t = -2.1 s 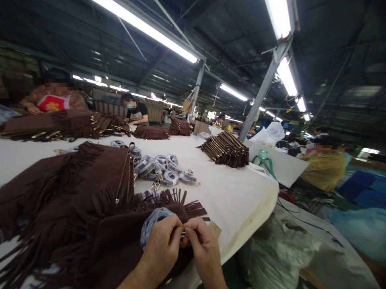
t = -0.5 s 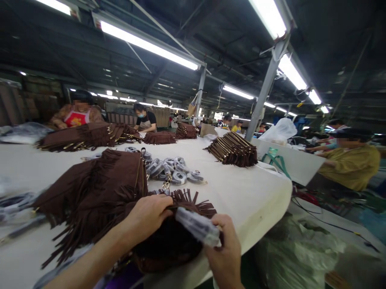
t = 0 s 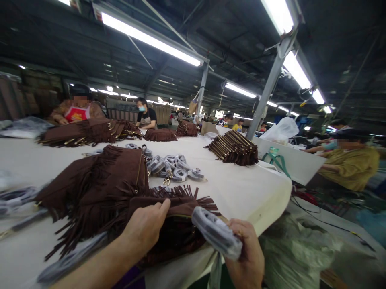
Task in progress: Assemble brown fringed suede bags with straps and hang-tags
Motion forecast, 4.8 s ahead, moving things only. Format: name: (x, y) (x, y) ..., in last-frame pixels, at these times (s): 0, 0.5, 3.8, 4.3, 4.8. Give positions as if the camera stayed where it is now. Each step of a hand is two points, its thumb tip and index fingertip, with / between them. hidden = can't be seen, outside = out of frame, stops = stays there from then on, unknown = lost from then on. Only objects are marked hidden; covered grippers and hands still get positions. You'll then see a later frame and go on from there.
brown fringed suede bag: (169, 225) (167, 217) outside hidden hidden
left hand: (152, 219)/(169, 205) (155, 236)/(172, 230) outside (127, 201)/(135, 185) (137, 200)/(144, 201)
right hand: (222, 237)/(227, 235) (166, 242)/(162, 223) unknown

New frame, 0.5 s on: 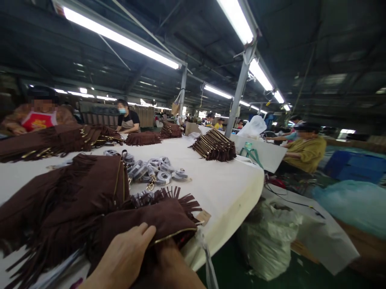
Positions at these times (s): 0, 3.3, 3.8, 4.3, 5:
brown fringed suede bag: (148, 225) outside hidden hidden hidden
brown fringed suede bag: (93, 191) (93, 191) (93, 191) (84, 196) (84, 194)
left hand: (133, 248)/(153, 237) outside (99, 215)/(109, 196) (112, 213)/(120, 213) (79, 236)/(97, 208)

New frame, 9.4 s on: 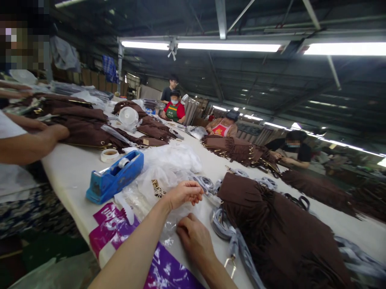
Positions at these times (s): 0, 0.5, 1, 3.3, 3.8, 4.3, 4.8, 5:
coiled strap in grey plastic wrap: (224, 226) (224, 226) (224, 226) (224, 226) (243, 250) (273, 286) outside outside
left hand: (204, 192)/(203, 194) (202, 193)/(200, 196) (202, 193)/(200, 195) outside unknown
right hand: (183, 229)/(178, 231) (193, 234)/(192, 233) (192, 235)/(188, 236) unknown

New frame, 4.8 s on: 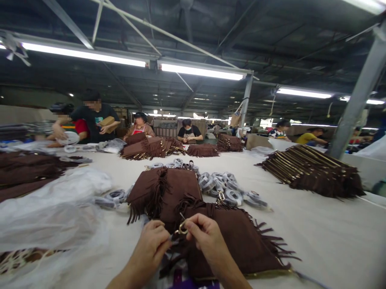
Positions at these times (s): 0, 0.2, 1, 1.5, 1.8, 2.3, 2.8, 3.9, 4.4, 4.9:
brown fringed suede bag: (238, 241) (238, 241) (238, 241) (238, 241) (238, 241) (234, 236) (248, 238) (233, 229) (223, 228) (225, 228)
coiled strap in grey plastic wrap: (166, 245) (164, 244) (168, 259) (163, 269) (187, 272) outside outside (210, 248) (207, 249) (205, 248)
left hand: (172, 242)/(168, 255) (169, 234)/(171, 244) (178, 242)/(185, 238) (199, 272)/(210, 256) outside/(237, 278) (235, 268)/(242, 262) (233, 208)/(229, 218) (204, 232)/(204, 232) (201, 235)/(202, 234) (202, 235)/(201, 234)
right hand: (184, 223)/(185, 230) (189, 226)/(188, 233) (200, 251)/(200, 264) (212, 256)/(208, 252) (246, 274)/(237, 277) outside (308, 239)/(306, 253) (218, 242)/(217, 249) (208, 241)/(204, 242) (209, 238)/(206, 242)

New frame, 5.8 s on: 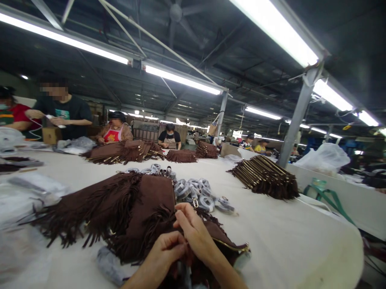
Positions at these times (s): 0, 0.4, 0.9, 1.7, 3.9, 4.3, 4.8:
brown fringed suede bag: (208, 245) (208, 245) (208, 245) (208, 245) (216, 262) (204, 256) (218, 276)
coiled strap in grey plastic wrap: (186, 275) (185, 266) (182, 271) (185, 287) outside hidden hidden
left hand: (191, 242)/(185, 253) (185, 240)/(180, 250) (184, 232)/(180, 246) (185, 250)/(185, 267) (177, 252)/(184, 265) (161, 285)/(183, 283) outside
right hand: (179, 209)/(178, 209) (195, 221)/(189, 222) (188, 227)/(190, 231) (185, 251)/(189, 264) outside outside (262, 286)/outside

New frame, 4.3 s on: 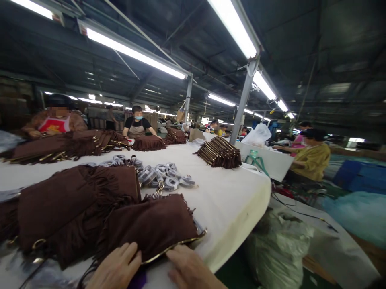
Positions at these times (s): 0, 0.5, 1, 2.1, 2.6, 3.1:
brown fringed suede bag: (151, 227) (153, 237) (150, 251) (168, 230) hidden hidden
left hand: (120, 268)/(144, 257) (154, 280)/(165, 283) (200, 272)/(194, 255) (124, 272)/(129, 248) unknown
right hand: (172, 263)/(164, 260) (205, 234)/(205, 243) (194, 249)/(201, 263) unknown

